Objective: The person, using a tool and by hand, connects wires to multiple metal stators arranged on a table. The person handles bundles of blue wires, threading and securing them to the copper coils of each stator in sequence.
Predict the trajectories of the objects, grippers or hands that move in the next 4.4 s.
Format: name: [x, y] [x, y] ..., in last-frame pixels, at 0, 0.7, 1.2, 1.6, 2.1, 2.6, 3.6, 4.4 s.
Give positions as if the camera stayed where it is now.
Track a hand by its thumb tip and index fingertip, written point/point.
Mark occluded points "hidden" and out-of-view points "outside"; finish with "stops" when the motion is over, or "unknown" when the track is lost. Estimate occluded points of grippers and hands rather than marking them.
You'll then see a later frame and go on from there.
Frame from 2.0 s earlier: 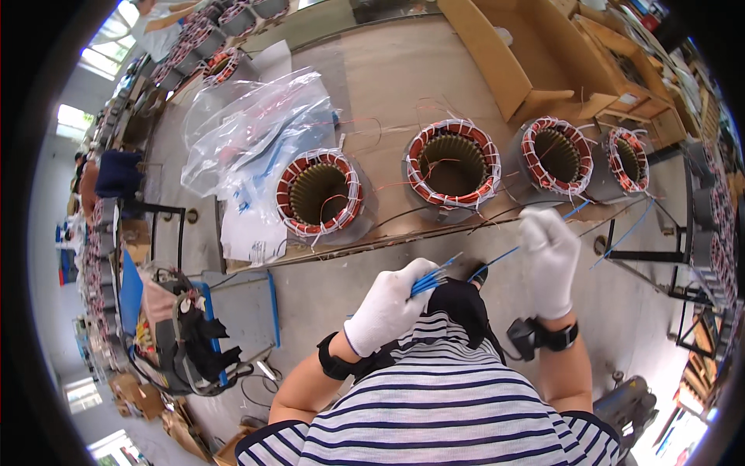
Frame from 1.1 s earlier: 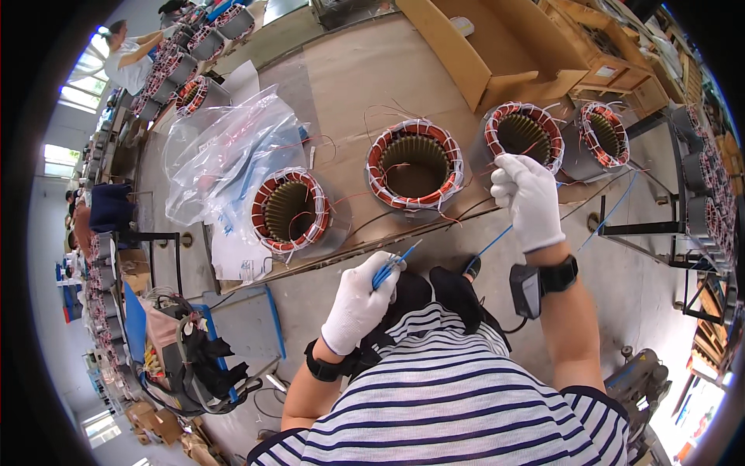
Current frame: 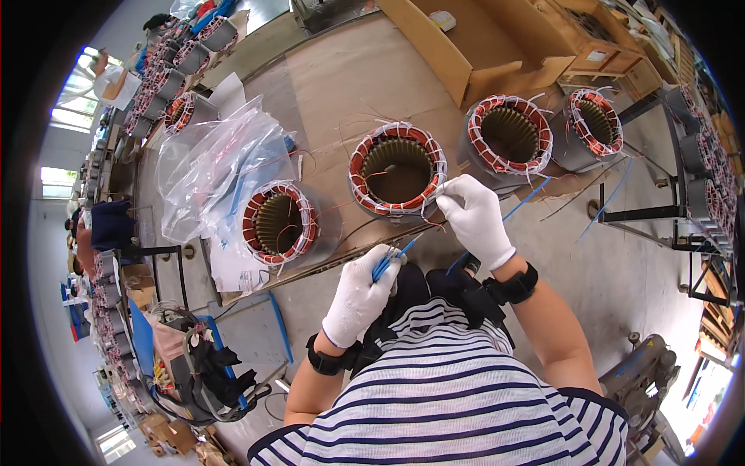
bundle of blue wires: [382, 268] [372, 268] [417, 261] [425, 245] [420, 256] [418, 244] [421, 238] [417, 220]
single blue wire: [409, 247] [398, 249] [437, 244] [445, 214] hidden hidden hidden hidden
left hand: [393, 262]/[402, 264] [383, 264]/[392, 266] [423, 256]/[425, 246] [427, 239]/[432, 214] [419, 253]/[426, 229] [424, 239]/[430, 223] [428, 234]/[432, 223] [416, 224]/[411, 201]
right hand: [441, 201]/[441, 191] [449, 192]/[451, 189] [466, 227]/[458, 221] [456, 223]/[452, 206] [443, 235]/[444, 234] [453, 228]/[452, 234] [453, 223]/[456, 210] [441, 217]/[446, 219]

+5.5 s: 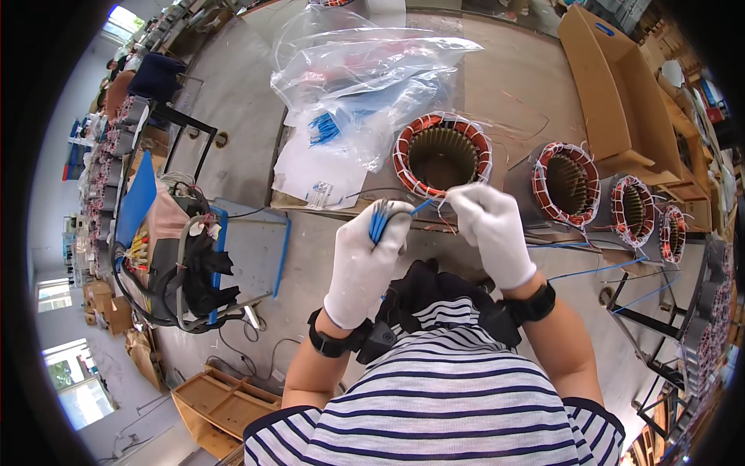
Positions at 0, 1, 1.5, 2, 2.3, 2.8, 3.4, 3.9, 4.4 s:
bundle of blue wires: [378, 225] [431, 249] [427, 237] [436, 238] [433, 229] [438, 229] [430, 219] [447, 235] [360, 296]
single blue wire: [421, 206] [444, 222] [453, 229] hidden hidden hidden hidden hidden [407, 250]
left hand: [403, 217]/[409, 217] [428, 242]/[447, 222] [433, 235]/[448, 224] [437, 235]/[451, 222] [438, 231]/[452, 220] [444, 233]/[453, 220] [440, 220]/[449, 211] [450, 234]/[458, 217] [370, 288]/[375, 270]
right hand: [455, 198]/[448, 202] [455, 232]/[458, 246] [468, 224]/[455, 239] [470, 216]/[464, 236] [476, 232]/[480, 211] [461, 229]/[465, 235] [468, 229]/[466, 225] [473, 224]/[462, 238] [417, 326]/[414, 299]

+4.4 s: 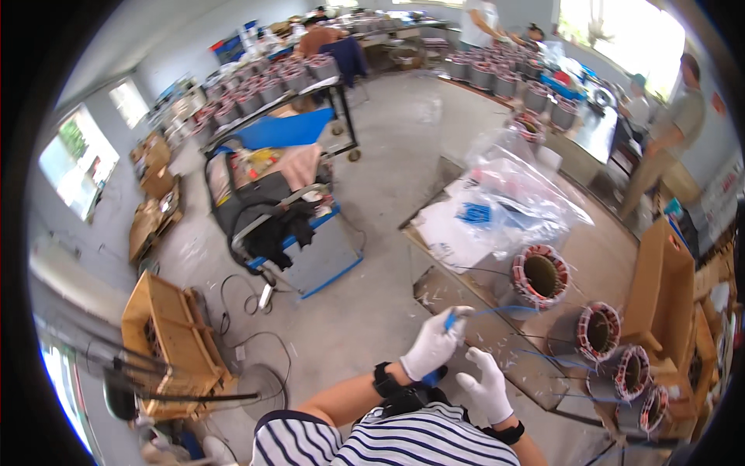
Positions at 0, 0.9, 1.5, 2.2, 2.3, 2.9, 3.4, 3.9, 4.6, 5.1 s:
bundle of blue wires: [451, 322] [242, 235] [344, 159] [449, 126] [455, 127] [457, 120] [502, 113] [513, 105] [516, 107] [508, 117]
single blue wire: hidden hidden hidden hidden hidden [464, 124] [506, 118] [514, 112] [510, 115] [508, 118]
left hand: [464, 319]/[472, 312] [247, 237]/[257, 232] [343, 161]/[350, 162] [451, 126]/[453, 133] [454, 128]/[455, 134] [457, 122]/[458, 126] [503, 114]/[502, 117] [512, 109]/[510, 111] [514, 113]/[511, 111] [506, 116]/[505, 120]
right hand: [462, 371]/[473, 351] [310, 286]/[306, 303] [382, 206]/[374, 217] [437, 177]/[430, 182] [443, 183]/[434, 187] [442, 197]/[440, 204] [468, 145]/[467, 149] [517, 118]/[521, 119] [513, 112]/[512, 112] [506, 118]/[510, 114]

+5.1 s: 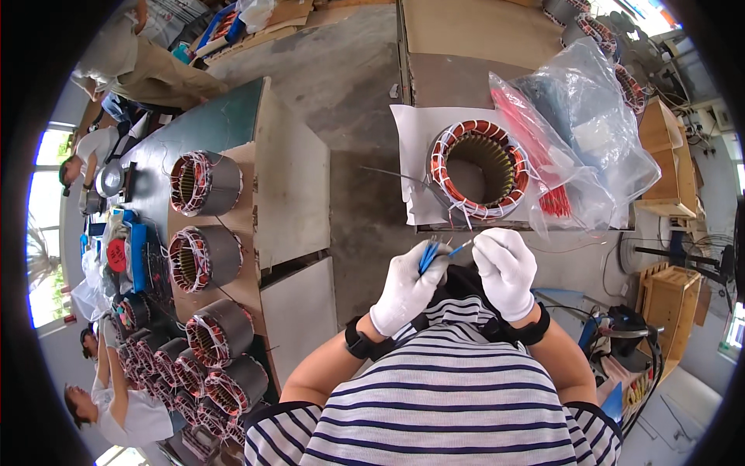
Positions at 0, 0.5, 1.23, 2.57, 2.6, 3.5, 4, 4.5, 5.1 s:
bundle of blue wires: [427, 257] [445, 236] [439, 219] [453, 214] [453, 214] [381, 318] [263, 282] [250, 251] [222, 174]
single blue wire: [458, 249] [460, 240] [464, 227] [472, 225] [473, 225] [408, 265] hidden hidden hidden
single blue wire: hidden hidden hidden hidden hidden hidden [268, 266] [256, 237] [224, 162]
left hand: [443, 259]/[449, 256] [454, 242]/[464, 233] [450, 237]/[469, 226] [458, 231]/[470, 224] [458, 231]/[470, 225] [391, 325]/[393, 314] [265, 285]/[270, 284] [250, 252]/[255, 252] [225, 169]/[226, 172]
right hand: [477, 249]/[479, 241] [477, 236]/[482, 218] [481, 227]/[477, 237] [490, 232]/[487, 219] [488, 230]/[486, 221] [378, 315]/[369, 311] [246, 173]/[245, 178] [207, 150]/[203, 152] [237, 146]/[235, 147]

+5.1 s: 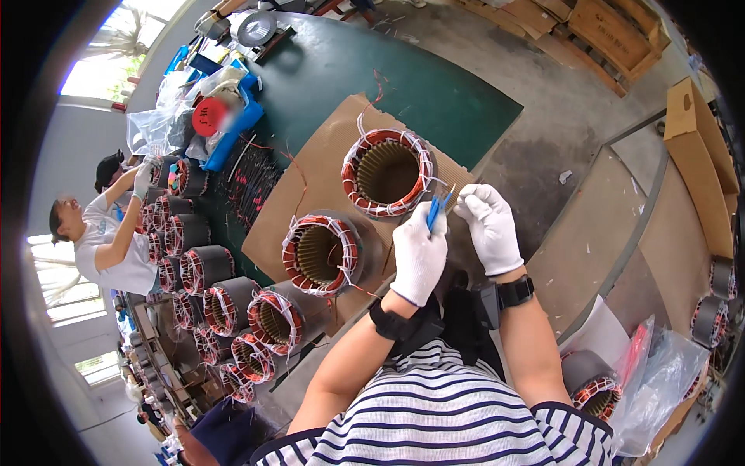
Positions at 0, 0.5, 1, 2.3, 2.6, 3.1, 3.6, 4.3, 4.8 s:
bundle of blue wires: [433, 212] [430, 207] [439, 217] [437, 207] [429, 208] [432, 208] [438, 209] [470, 342] [364, 342]
single blue wire: [446, 200] hidden hidden hidden hidden hidden hidden [404, 227] [404, 227]
left hand: [442, 214]/[438, 213] [434, 205]/[431, 193] [429, 217]/[435, 196] [435, 209]/[439, 194] [434, 207]/[437, 193] [435, 208]/[436, 193] [435, 211]/[435, 191] [470, 351]/[469, 326] [367, 348]/[371, 350]
right hand: [471, 195]/[466, 192] [452, 189]/[447, 170] [449, 190]/[454, 205] [454, 189]/[455, 198] [457, 192]/[460, 180] [460, 203]/[461, 192] [459, 193]/[458, 188] [483, 240]/[468, 227] [378, 339]/[371, 338]

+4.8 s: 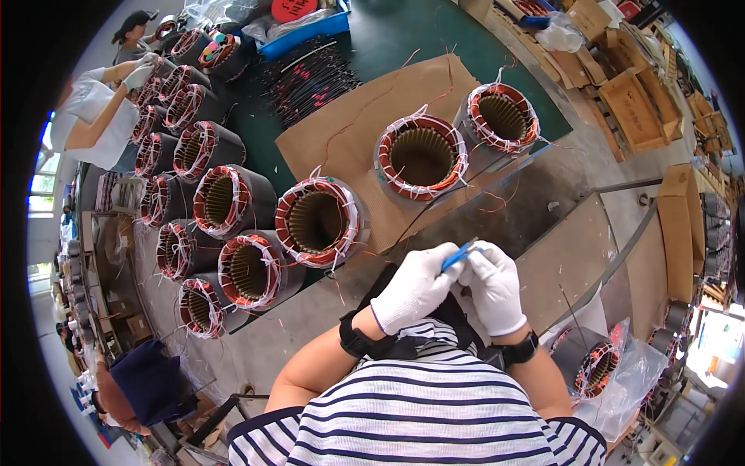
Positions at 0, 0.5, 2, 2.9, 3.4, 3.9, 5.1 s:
bundle of blue wires: [455, 257] [420, 243] [442, 205] [436, 194] [448, 202] [447, 232] [324, 283]
single blue wire: hidden [440, 229] [455, 199] [456, 196] [460, 196] [463, 198] [443, 222]
left hand: [462, 262]/[456, 269] [431, 242]/[436, 248] [453, 204]/[457, 198] [457, 200]/[462, 193] [453, 204]/[459, 195] [442, 225]/[444, 201] [324, 284]/[331, 275]
right hand: [472, 255]/[462, 255] [460, 171]/[454, 169] [471, 197]/[471, 207] [475, 195]/[480, 192] [479, 195]/[480, 180] [496, 200]/[495, 176] [372, 271]/[366, 265]

